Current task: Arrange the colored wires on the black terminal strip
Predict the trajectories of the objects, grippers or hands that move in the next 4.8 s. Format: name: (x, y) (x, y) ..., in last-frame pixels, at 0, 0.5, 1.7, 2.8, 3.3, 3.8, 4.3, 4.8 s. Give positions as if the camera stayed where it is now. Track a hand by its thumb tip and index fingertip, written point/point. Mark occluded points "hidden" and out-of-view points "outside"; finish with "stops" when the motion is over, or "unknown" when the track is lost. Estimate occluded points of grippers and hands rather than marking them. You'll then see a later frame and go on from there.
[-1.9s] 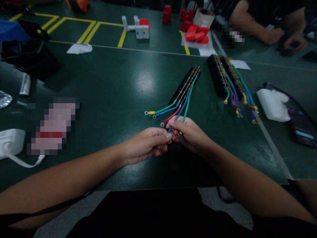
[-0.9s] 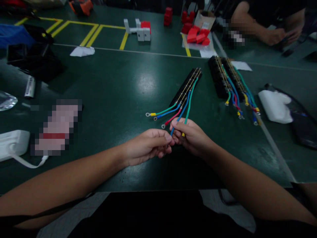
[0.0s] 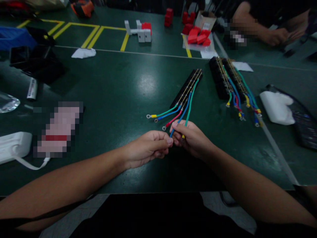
left hand: (175, 142)/(173, 147) (175, 141)/(174, 147) (175, 141)/(171, 147) (174, 138)/(172, 147) (173, 137)/(170, 144) (175, 137)/(164, 144) (174, 137)/(170, 144) (173, 138)/(168, 144)
right hand: (171, 123)/(173, 133) (171, 124)/(171, 132) (171, 124)/(176, 135) (167, 122)/(173, 136) (169, 118)/(167, 129) (172, 118)/(175, 131) (171, 120)/(178, 131) (171, 121)/(169, 126)

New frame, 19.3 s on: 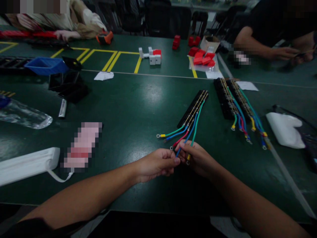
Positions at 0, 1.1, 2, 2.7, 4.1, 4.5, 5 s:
left hand: (182, 160)/(175, 163) (182, 159)/(175, 164) (182, 158)/(179, 166) (180, 158)/(179, 168) (168, 141)/(164, 153) (150, 128)/(156, 136) (152, 132)/(160, 150)
right hand: (180, 143)/(177, 150) (179, 144)/(179, 152) (178, 143)/(177, 151) (179, 143)/(177, 151) (178, 143)/(178, 151) (184, 136)/(184, 144) (181, 140)/(178, 148)

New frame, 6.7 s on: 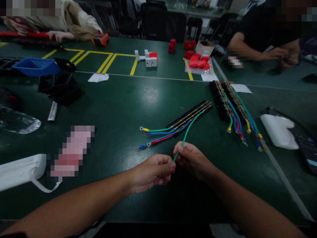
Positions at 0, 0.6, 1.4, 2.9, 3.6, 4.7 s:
right hand: (177, 146)/(175, 153) (176, 146)/(175, 154) (175, 148)/(175, 155) (174, 152)/(176, 159) stops

